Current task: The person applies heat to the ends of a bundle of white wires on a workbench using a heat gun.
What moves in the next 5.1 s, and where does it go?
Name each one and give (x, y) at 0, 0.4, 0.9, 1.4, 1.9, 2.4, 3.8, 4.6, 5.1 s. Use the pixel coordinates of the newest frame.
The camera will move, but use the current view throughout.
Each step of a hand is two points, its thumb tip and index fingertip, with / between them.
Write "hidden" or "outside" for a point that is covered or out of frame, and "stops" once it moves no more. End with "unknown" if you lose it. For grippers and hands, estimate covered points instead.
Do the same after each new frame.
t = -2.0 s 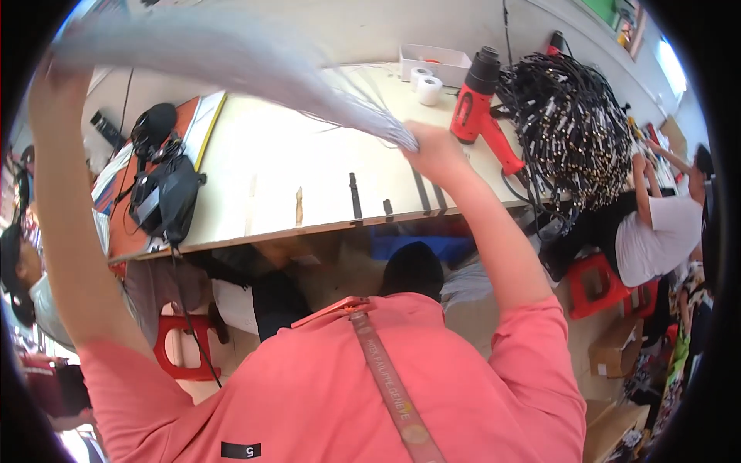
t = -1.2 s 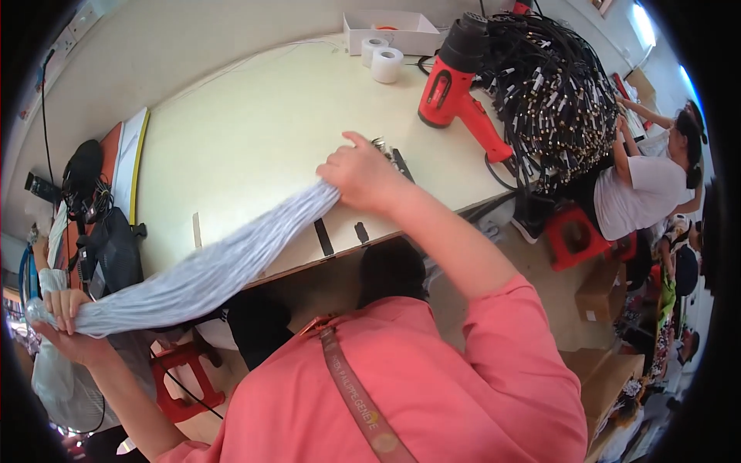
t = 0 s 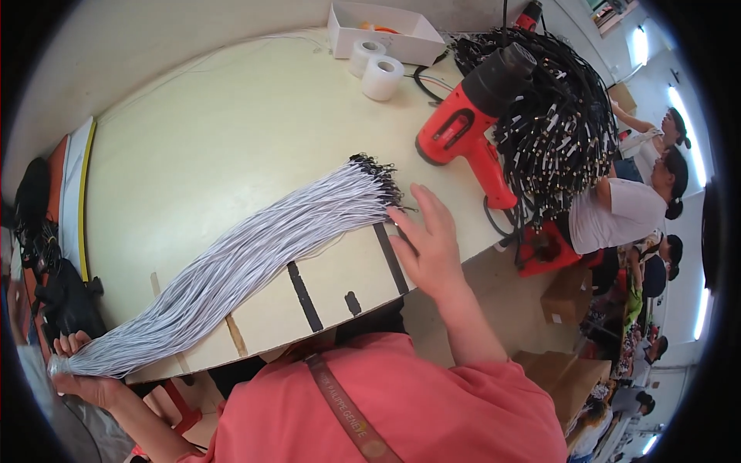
bundle of white wires: (232, 264) (228, 269) (228, 268) (227, 266) (225, 270) (224, 270) (211, 234) (213, 248) (202, 246)
red and black heat gun: (465, 118) (465, 118) (465, 118) (465, 118) (465, 118) (465, 118) (564, 234) (560, 257) (547, 246)
left hand: (58, 379)/(62, 345) (58, 376)/(58, 331) (58, 373)/(59, 329) (58, 371)/(60, 329) (59, 371)/(61, 330) (60, 373)/(61, 331) (34, 238)/(35, 232) (339, 195)/(318, 180) (311, 141)/(307, 148)
right hand: (399, 238)/(396, 207) (398, 194)/(398, 181) (400, 186)/(399, 182) (409, 180)/(405, 171) (405, 177)/(400, 173) (390, 188)/(389, 160) (546, 298)/(509, 254) (560, 327)/(517, 286) (547, 317)/(509, 260)

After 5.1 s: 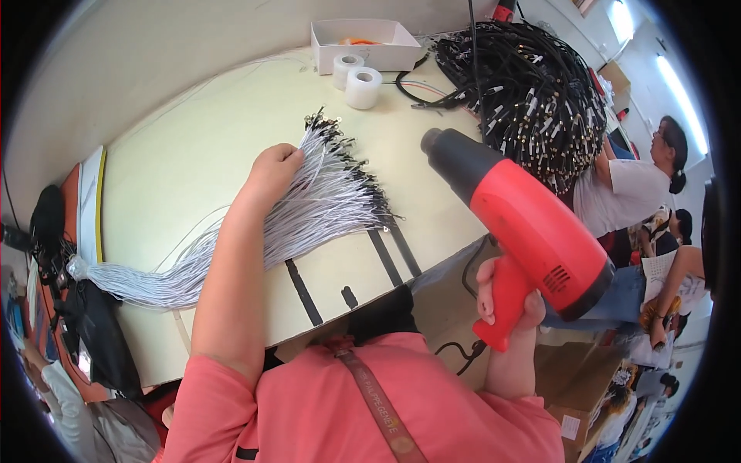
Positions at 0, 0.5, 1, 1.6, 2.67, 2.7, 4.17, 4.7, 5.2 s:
red and black heat gun: (527, 222) (526, 220) (526, 218) (521, 221) (498, 221) (495, 220) (417, 115) (368, 96) (459, 141)
left hand: (303, 152)/(302, 160) (301, 149)/(304, 160) (296, 150)/(302, 157) (306, 153)/(303, 147) (314, 183)/(322, 177) (314, 183)/(322, 178) (317, 184)/(323, 177) (315, 184)/(320, 176) (329, 177)/(316, 153)
right hand: (539, 296)/(497, 244) (537, 295)/(491, 249) (536, 292)/(487, 265) (532, 294)/(485, 263) (531, 288)/(483, 251) (530, 287)/(482, 249) (467, 158)/(438, 164) (412, 127)/(392, 143) (503, 198)/(470, 194)

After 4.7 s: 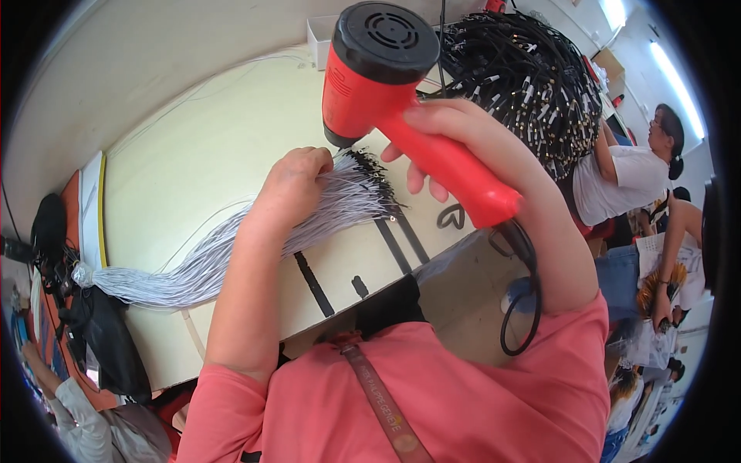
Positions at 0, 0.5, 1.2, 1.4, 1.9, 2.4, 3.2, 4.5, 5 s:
bundle of white wires: (220, 255) (234, 257) (252, 257) (250, 260) (267, 277) (252, 260) (292, 262) (259, 271) (192, 289)
red and black heat gun: (373, 87) (475, 133) (539, 202) (540, 211) (547, 207) (538, 198) (524, 148) (506, 262) (485, 142)
left hand: (320, 178)/(324, 169) (333, 170)/(318, 147) (351, 207)/(349, 173) (348, 210)/(347, 180) (330, 162)/(323, 154) (348, 189)/(337, 144) (320, 153)/(309, 132) (333, 163)/(320, 134) (316, 153)/(309, 138)
right hand: (417, 114)/(397, 132) (508, 178)/(475, 177) (543, 239)/(506, 216) (544, 247)/(508, 225) (562, 249)/(521, 227) (552, 242)/(513, 221) (524, 196)/(480, 183) (527, 306)/(495, 267) (491, 204)/(524, 152)

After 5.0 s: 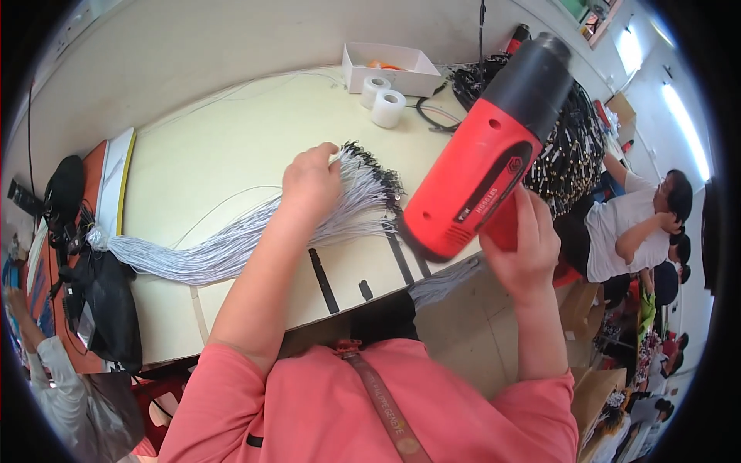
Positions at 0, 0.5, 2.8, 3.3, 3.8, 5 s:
bundle of white wires: (240, 241) (233, 228) (417, 455) (417, 455) (417, 455) (408, 420)
red and black heat gun: (484, 162) (404, 84) (377, 117) stops
right hand: (489, 223)/(518, 178) (421, 124)/(435, 80) (442, 367)/(444, 351) (438, 370)/(440, 355) (433, 372)/(433, 360) outside

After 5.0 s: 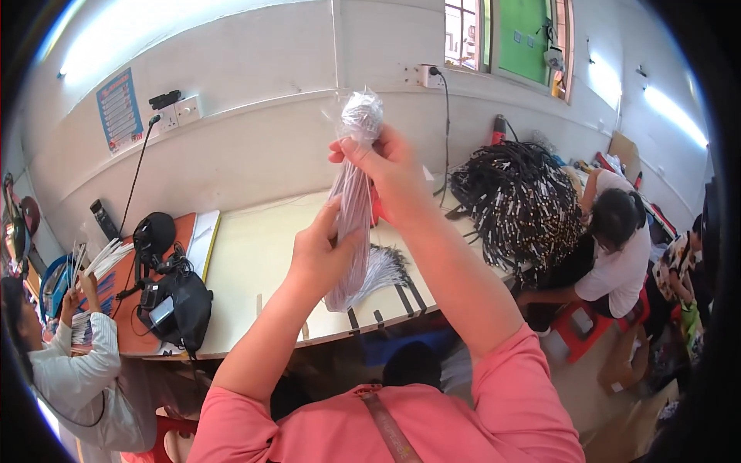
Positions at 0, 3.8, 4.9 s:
bundle of white wires: (350, 243) (331, 217) (339, 259)
right hand: (349, 140)/(347, 125) (387, 313)/(379, 299) (416, 273)/(414, 272)

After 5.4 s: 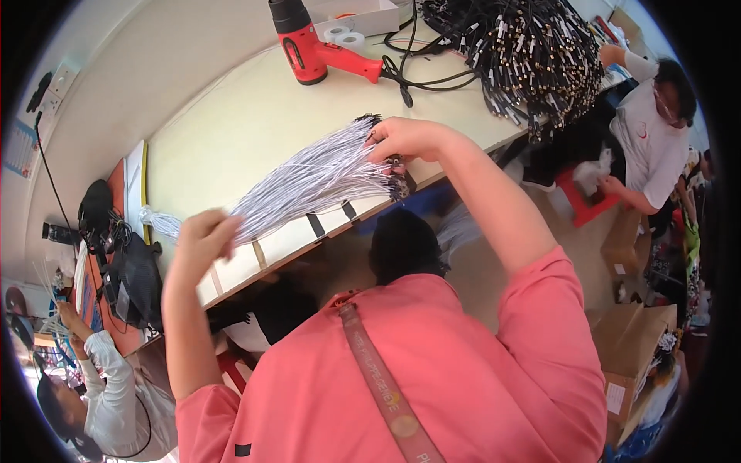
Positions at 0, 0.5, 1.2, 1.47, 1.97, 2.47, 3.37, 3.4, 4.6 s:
bundle of white wires: (278, 194) (270, 199) (276, 186) (280, 186) (258, 196) (254, 200) (246, 210) (245, 210) (243, 230)
red and black heat gun: (301, 46) (301, 46) (301, 46) (301, 46) (301, 46) (301, 46) (301, 46) (301, 46) (313, 7)
left hand: (241, 221)/(234, 238) (353, 186)/(353, 182) (338, 190)/(335, 186) (329, 197)/(327, 193) (329, 176)/(328, 177) (343, 182)/(336, 176) (320, 157)/(317, 158) (318, 154)/(315, 156) (288, 146)/(288, 149)
right hand: (369, 158)/(366, 152) (367, 152)/(365, 146) (370, 182)/(374, 181) (369, 153)/(368, 150) (337, 168)/(339, 166) (355, 159)/(357, 161) (404, 107)/(402, 99) (400, 102)/(397, 93) (352, 28)/(350, 34)

